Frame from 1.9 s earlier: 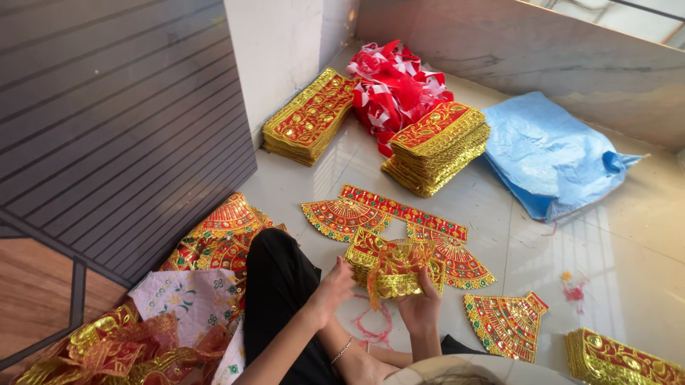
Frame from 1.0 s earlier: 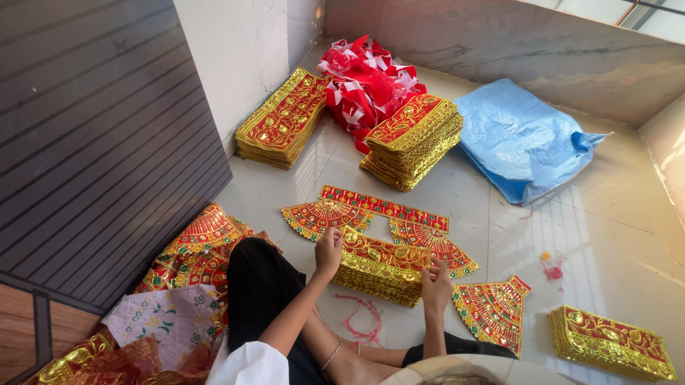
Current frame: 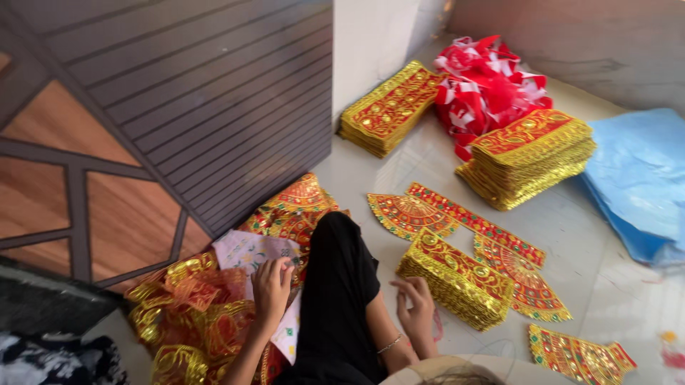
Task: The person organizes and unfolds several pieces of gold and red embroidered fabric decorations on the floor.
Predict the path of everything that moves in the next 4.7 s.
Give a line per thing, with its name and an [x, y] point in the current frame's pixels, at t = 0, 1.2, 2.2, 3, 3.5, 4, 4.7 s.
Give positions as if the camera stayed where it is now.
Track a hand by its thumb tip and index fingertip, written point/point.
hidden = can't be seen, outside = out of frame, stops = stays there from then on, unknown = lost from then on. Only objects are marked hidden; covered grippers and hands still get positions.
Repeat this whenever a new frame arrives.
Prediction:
red and gold embroidered strip: hidden [403, 285] [457, 259] [464, 265] stops
left hand: [292, 266]/[288, 260] [408, 247]/[417, 231] [425, 232]/[427, 216] [471, 278]/[473, 262] [479, 312]/[488, 288] [477, 312]/[489, 289] [453, 289]/[460, 266]
right hand: [401, 291]/[396, 281] [457, 295]/[418, 266] [503, 288]/[500, 289] [509, 305]/[511, 313] [507, 313]/[501, 330] [513, 300]/[499, 302] [450, 326]/[448, 314]

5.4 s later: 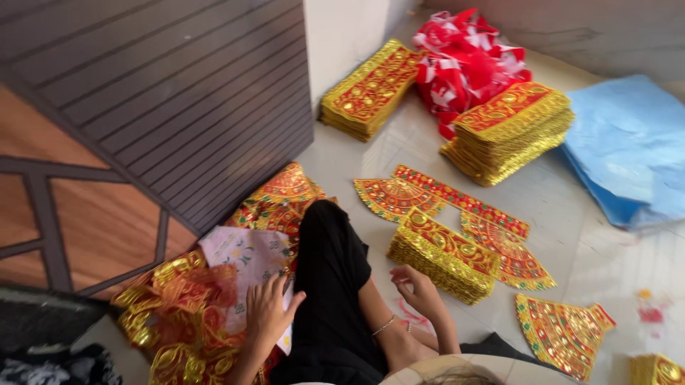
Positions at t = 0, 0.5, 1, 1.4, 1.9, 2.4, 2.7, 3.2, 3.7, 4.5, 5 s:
bunch of gold and red fabric strips: [190, 351] [190, 351] outside [185, 365] [213, 318] [266, 193] [264, 209] stops
bunch of gold and red fabric strips: hidden hidden hidden hidden hidden hidden [233, 368] [233, 368] [233, 368] [225, 369] [196, 347]
left hand: [297, 289]/[283, 272] [266, 323]/[277, 299] [247, 355]/[191, 320] outside/[223, 342] [193, 319]/[192, 300] [260, 244]/[235, 205] outside/[218, 348] outside outside outside/[236, 349] [197, 358]/[185, 342]
right hand: [397, 282]/[394, 273] [379, 287]/[371, 280] [378, 289]/[368, 282] [371, 286]/[365, 276] [384, 281]/[377, 273] [391, 282]/[383, 273] [385, 281]/[377, 274] [376, 272]/[367, 264] [383, 270]/[374, 262] [383, 272]/[376, 264] [387, 269]/[381, 262]

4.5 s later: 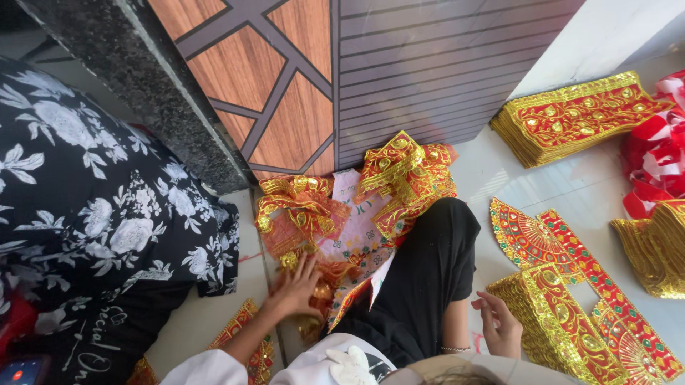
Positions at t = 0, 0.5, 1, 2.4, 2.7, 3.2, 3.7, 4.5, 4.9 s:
bunch of gold and red fabric strips: [310, 283] [310, 254] [416, 190] [440, 223] stops
bunch of gold and orange-red fabric strips: [300, 212] [300, 212] [300, 212] [297, 213] [298, 217] [369, 197] [390, 204] stops
red and gold embroidered strip: hidden hidden hidden hidden hidden hidden [411, 169] [521, 307] [564, 308]
left hand: [319, 310]/[321, 275] [298, 262]/[298, 245] [390, 217]/[395, 176] [309, 231]/[322, 194] [304, 208]/[319, 194] [372, 178]/[369, 158] [399, 158]/[400, 158] [509, 259]/[524, 266] [526, 252]/[531, 242]
right hand: [485, 304]/[482, 292] [489, 304]/[487, 293] [496, 311]/[494, 300] [474, 307]/[474, 297] [475, 308]/[476, 299] [484, 310]/[483, 302] [490, 312]/[488, 305] [492, 333]/[529, 333] [577, 359]/[580, 349]

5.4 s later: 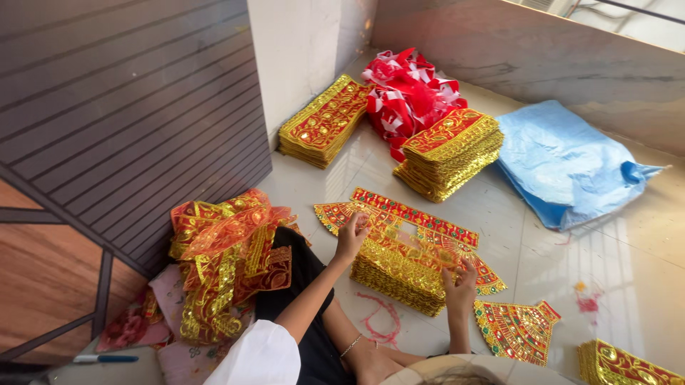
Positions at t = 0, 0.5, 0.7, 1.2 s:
red and gold embroidered strip: [409, 246] [399, 259] [401, 258] [408, 264]
left hand: [369, 226]/[367, 217] [364, 241]/[371, 228] [361, 241]/[368, 230] [314, 250]/[310, 243]
right hand: [445, 269]/[464, 262] [437, 278]/[444, 265] [434, 277]/[441, 265] [360, 345]/[365, 338]

